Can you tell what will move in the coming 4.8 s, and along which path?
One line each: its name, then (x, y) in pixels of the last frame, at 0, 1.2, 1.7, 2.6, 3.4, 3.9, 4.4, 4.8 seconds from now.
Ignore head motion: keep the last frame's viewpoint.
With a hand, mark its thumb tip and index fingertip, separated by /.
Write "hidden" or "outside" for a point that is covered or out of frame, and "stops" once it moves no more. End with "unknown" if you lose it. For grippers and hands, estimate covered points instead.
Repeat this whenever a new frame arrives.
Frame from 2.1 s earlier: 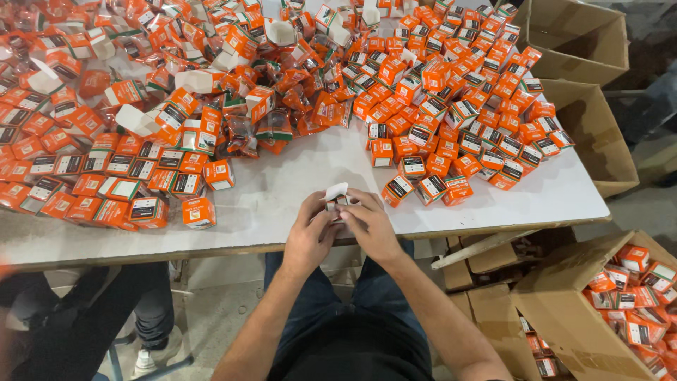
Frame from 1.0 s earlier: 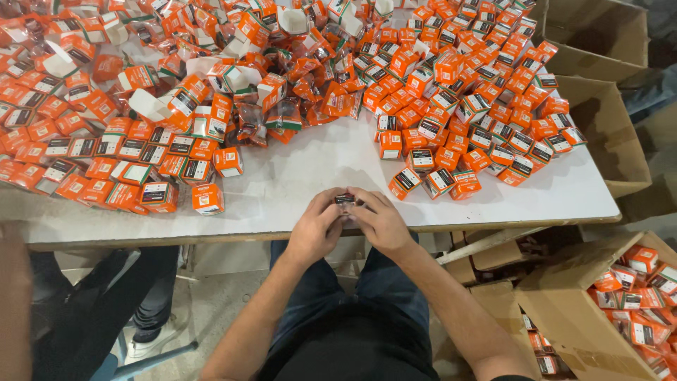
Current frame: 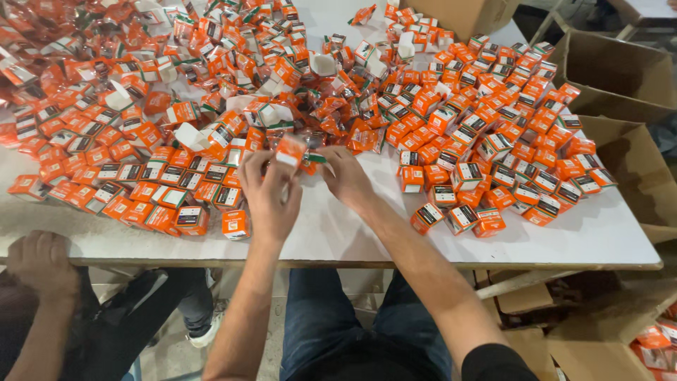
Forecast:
small orange carton: (290, 153) (373, 233) stops
orange and clear plastic packet: (330, 164) (399, 233) (391, 224) (371, 235) (374, 233) hidden hidden hidden
orange and clear plastic packet: (312, 159) (324, 180) stops
left hand: (292, 179)/(284, 173) (374, 253)/(365, 226) (367, 251)/(360, 225) (370, 252)/(369, 222) (366, 252)/(371, 234) (364, 253)/(364, 239) (364, 252)/(362, 230) (365, 252)/(367, 236)
right hand: (316, 166)/(316, 148) (387, 228)/(396, 216) (385, 227)/(390, 215) (375, 234)/(377, 225) (385, 238)/(386, 221) (379, 243)/(379, 221) (378, 244)/(377, 233) (379, 245)/(377, 235)

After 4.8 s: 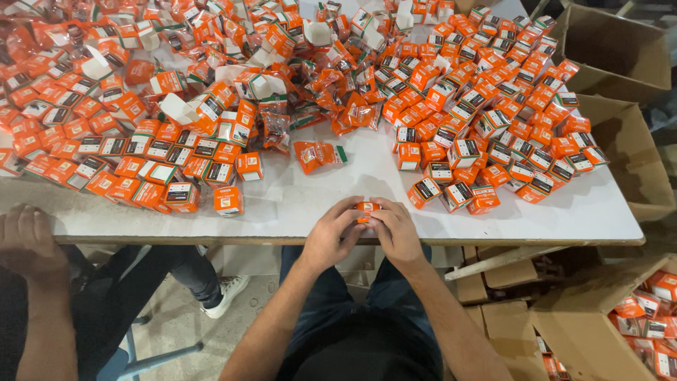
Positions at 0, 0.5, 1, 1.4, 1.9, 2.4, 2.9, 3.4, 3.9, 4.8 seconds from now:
small orange carton: (366, 212) (367, 211) (368, 211) (428, 141) (421, 128) stops
small orange carton: (221, 95) (221, 95) (221, 95) (221, 95) (221, 95) (217, 94) (360, 213) (367, 213) (369, 208) (362, 207)
orange and clear plastic packet: (318, 156) (318, 156) (318, 156) (318, 156) (323, 172) (377, 204) (392, 204) (389, 208) (390, 206) (370, 204)
left hand: (361, 229)/(363, 213) (362, 224)/(362, 213) (360, 233)/(362, 219) (351, 230)/(353, 207) (314, 181)/(305, 162) (250, 130)/(234, 96) (348, 223)/(363, 205) (344, 221)/(353, 208) (364, 227)/(360, 203) (361, 226)/(361, 188)
right hand: (374, 222)/(373, 212) (373, 222)/(373, 213) (376, 228)/(373, 216) (415, 155)/(424, 136) (320, 178)/(320, 165) (359, 202)/(368, 197) (376, 199)/(378, 189) (377, 203)/(379, 191) (377, 207)/(385, 185) (370, 226)/(366, 203)

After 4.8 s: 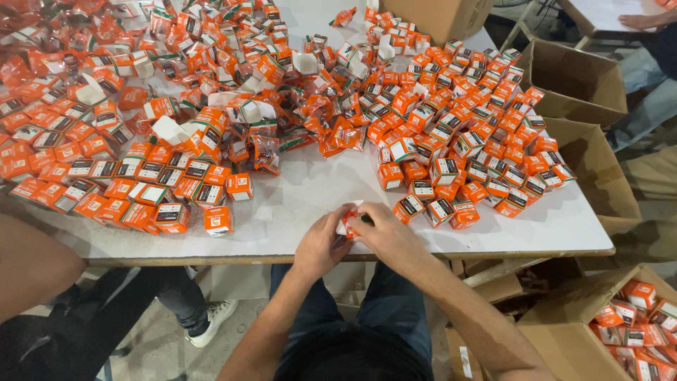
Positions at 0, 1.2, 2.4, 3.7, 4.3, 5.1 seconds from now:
small orange carton: (349, 224) (351, 221) (354, 228) (427, 172) stops
small orange carton: (257, 112) (257, 112) (257, 112) (257, 112) (248, 97) (341, 221)
orange and clear plastic packet: hidden hidden hidden (322, 191) (342, 221) (366, 225)
left hand: (349, 243)/(347, 206) (349, 242)/(342, 219) (347, 244)/(341, 225) (311, 189)/(308, 170) (251, 101)/(254, 84) (331, 226)/(327, 223)
right hand: (357, 243)/(353, 221) (352, 239)/(353, 219) (355, 237)/(353, 222) (350, 211)/(356, 188) (343, 228)/(339, 206) (351, 221)/(359, 220)

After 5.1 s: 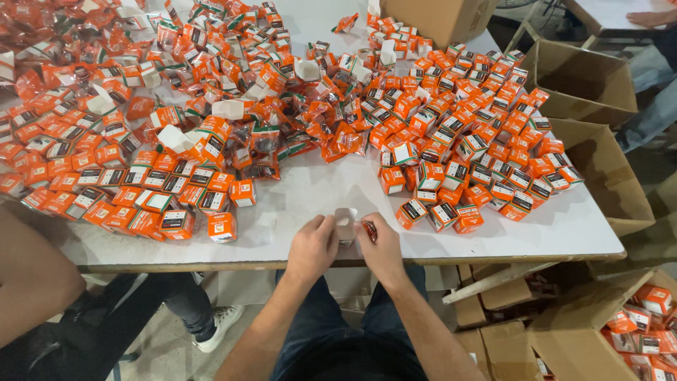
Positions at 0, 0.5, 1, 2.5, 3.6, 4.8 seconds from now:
orange and clear plastic packet: (369, 230) (370, 228) (393, 233) (350, 230) hidden hidden
left hand: (334, 231)/(330, 228) (350, 247)/(343, 221) (350, 247)/(345, 216) (354, 246)/(342, 221) (344, 244)/(339, 231) (336, 249)/(337, 230)
right hand: (354, 226)/(362, 225) (363, 224)/(364, 215) (375, 228)/(381, 227) (357, 244)/(355, 223) (350, 234)/(350, 215) (359, 243)/(355, 224)

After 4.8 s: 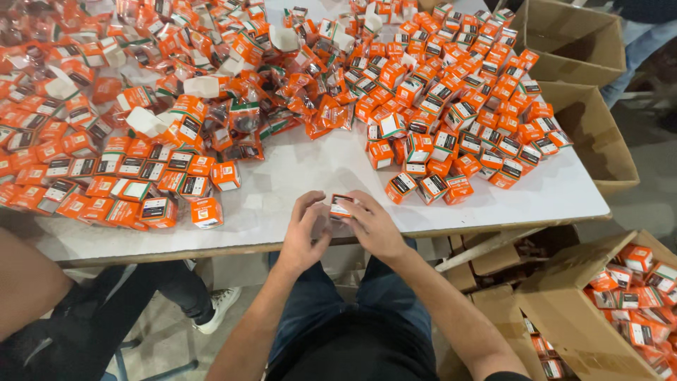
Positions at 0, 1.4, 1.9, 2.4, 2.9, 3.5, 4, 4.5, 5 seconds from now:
small orange carton: (152, 125) (142, 121) (183, 74) (350, 211) (349, 218) (347, 210) (346, 208) (349, 209) (353, 207)
orange and clear plastic packet: hidden hidden (356, 206) (372, 206) (370, 205) (362, 210) (351, 213) (348, 212) (354, 211)
left hand: (326, 227)/(326, 208) (172, 128)/(140, 113) (215, 89)/(186, 78) (344, 228)/(344, 200) (346, 244)/(338, 226) (349, 228)/(346, 193) (351, 229)/(347, 199) (349, 228)/(343, 201) (349, 228)/(348, 211)
right hand: (350, 219)/(345, 200) (325, 222)/(324, 213) (338, 205)/(348, 187) (355, 202)/(364, 183) (355, 205)/(362, 195) (354, 221)/(364, 198) (354, 226)/(356, 205) (354, 218)/(355, 203) (358, 220)/(363, 198)

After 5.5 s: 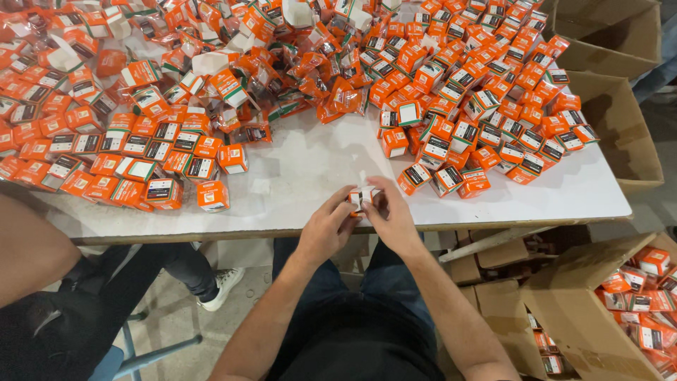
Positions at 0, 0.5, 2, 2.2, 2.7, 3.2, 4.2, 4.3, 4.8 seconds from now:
small orange carton: (228, 88) (228, 88) (228, 88) (228, 88) (277, 116) (343, 188) (345, 191) (346, 192) (342, 198)
orange and clear plastic packet: hidden hidden (331, 164) (333, 190) (344, 196) (373, 197) (380, 198) (380, 194) (348, 191)
left hand: (355, 221)/(353, 206) (354, 221)/(352, 199) (323, 169)/(323, 162) (284, 142)/(293, 128) (278, 120)/(277, 103) (344, 193)/(335, 177) (354, 210)/(339, 181) (355, 212)/(341, 178) (346, 212)/(343, 181)
right hand: (366, 207)/(367, 188) (363, 210)/(362, 200) (330, 200)/(338, 164) (328, 205)/(327, 177) (351, 203)/(338, 186) (358, 194)/(368, 177) (376, 193)/(376, 178) (379, 186)/(379, 176) (344, 201)/(352, 171)

